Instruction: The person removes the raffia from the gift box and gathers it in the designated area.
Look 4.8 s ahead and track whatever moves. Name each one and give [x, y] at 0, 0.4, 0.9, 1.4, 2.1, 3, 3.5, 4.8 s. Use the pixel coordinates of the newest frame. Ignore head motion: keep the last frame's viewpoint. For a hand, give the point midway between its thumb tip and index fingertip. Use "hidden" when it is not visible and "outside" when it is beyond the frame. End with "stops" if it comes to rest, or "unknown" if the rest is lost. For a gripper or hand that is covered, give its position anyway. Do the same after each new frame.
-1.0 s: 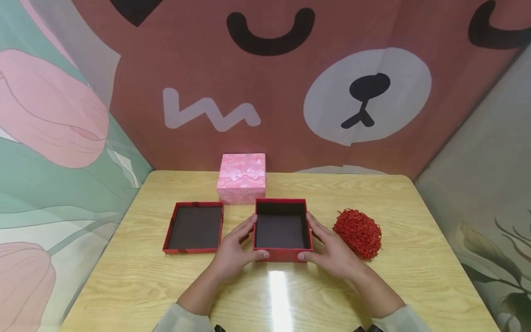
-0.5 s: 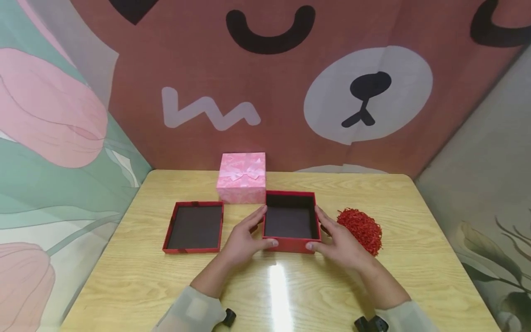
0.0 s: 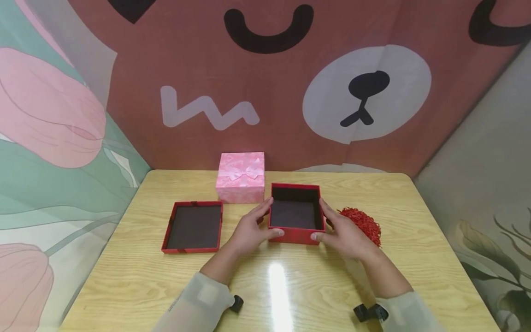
red gift box base: [296, 213] [300, 206] [303, 196] [305, 186] [307, 178] stops
left hand: [280, 214] [285, 206] [290, 195] [292, 184] [295, 177] [294, 178] [292, 177] [263, 176]
right hand: [318, 217] [321, 208] [324, 197] [324, 186] [327, 178] [329, 176] [331, 173] [287, 180]

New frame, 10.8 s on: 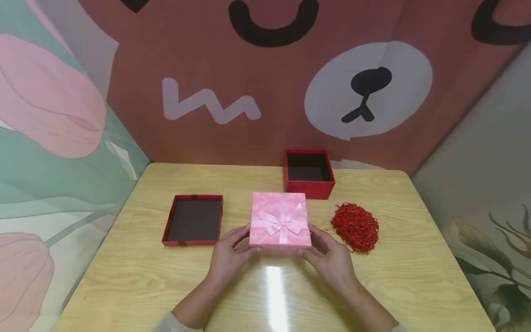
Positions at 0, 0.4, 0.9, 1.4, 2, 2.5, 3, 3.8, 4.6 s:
pink gift box base: [280, 251] [285, 253] [287, 227] stops
pink lid with bow: [280, 219] [285, 222] [286, 222] [287, 220] [286, 213] [275, 209] [255, 205] [229, 208] [201, 222]
left hand: [259, 238] [263, 239] [264, 239] [265, 236] [262, 230] [250, 227] [229, 224] [205, 230] [174, 238]
right hand: [305, 238] [311, 241] [311, 241] [313, 239] [313, 233] [303, 230] [289, 231] [265, 232] [238, 242]

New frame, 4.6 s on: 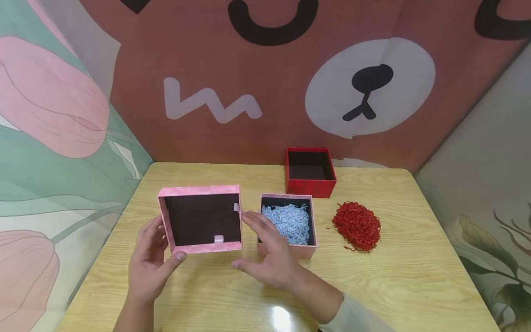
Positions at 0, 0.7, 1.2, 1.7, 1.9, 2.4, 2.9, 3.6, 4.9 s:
pink lid with bow: [202, 219] [197, 230] [190, 240] [180, 257] [178, 266] [178, 276] [181, 276] stops
left hand: [175, 236] [168, 254] [162, 262] [151, 277] [149, 285] [148, 295] [156, 295] [157, 290] [204, 254]
right hand: [238, 240] [228, 244] [220, 253] [209, 271] [207, 279] [206, 290] [209, 289] [211, 285] [229, 262]

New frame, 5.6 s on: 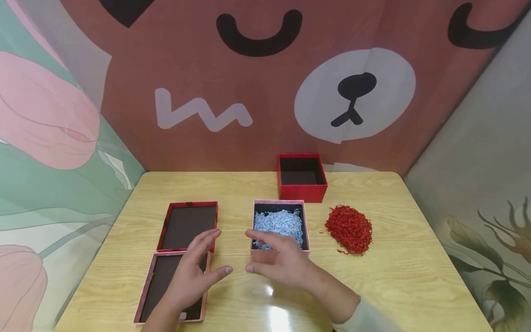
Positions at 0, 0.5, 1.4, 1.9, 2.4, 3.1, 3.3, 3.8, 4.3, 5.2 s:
light blue raffia bunch: [279, 226] [279, 226] [279, 226] [279, 226] [266, 228] [262, 229] [261, 229] [262, 232] [262, 236] [270, 232]
left hand: [229, 250] [250, 246] [266, 233] stops
right hand: [247, 251] [267, 233] [276, 220] [275, 221] [271, 229] [265, 231] [262, 230] [262, 237] [263, 244] [267, 236]

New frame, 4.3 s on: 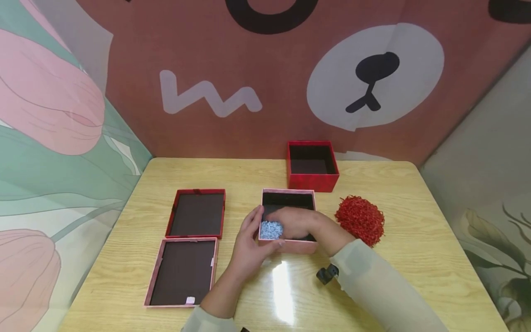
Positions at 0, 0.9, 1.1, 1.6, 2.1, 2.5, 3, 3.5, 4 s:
light blue raffia bunch: [271, 230] [279, 226] [285, 223] [298, 218] [318, 221] [333, 230] [341, 241] [336, 251] [333, 254]
right hand: [271, 235] [275, 228] [280, 222] [290, 215] [311, 217] [325, 225] [334, 236] [331, 245] [328, 248]

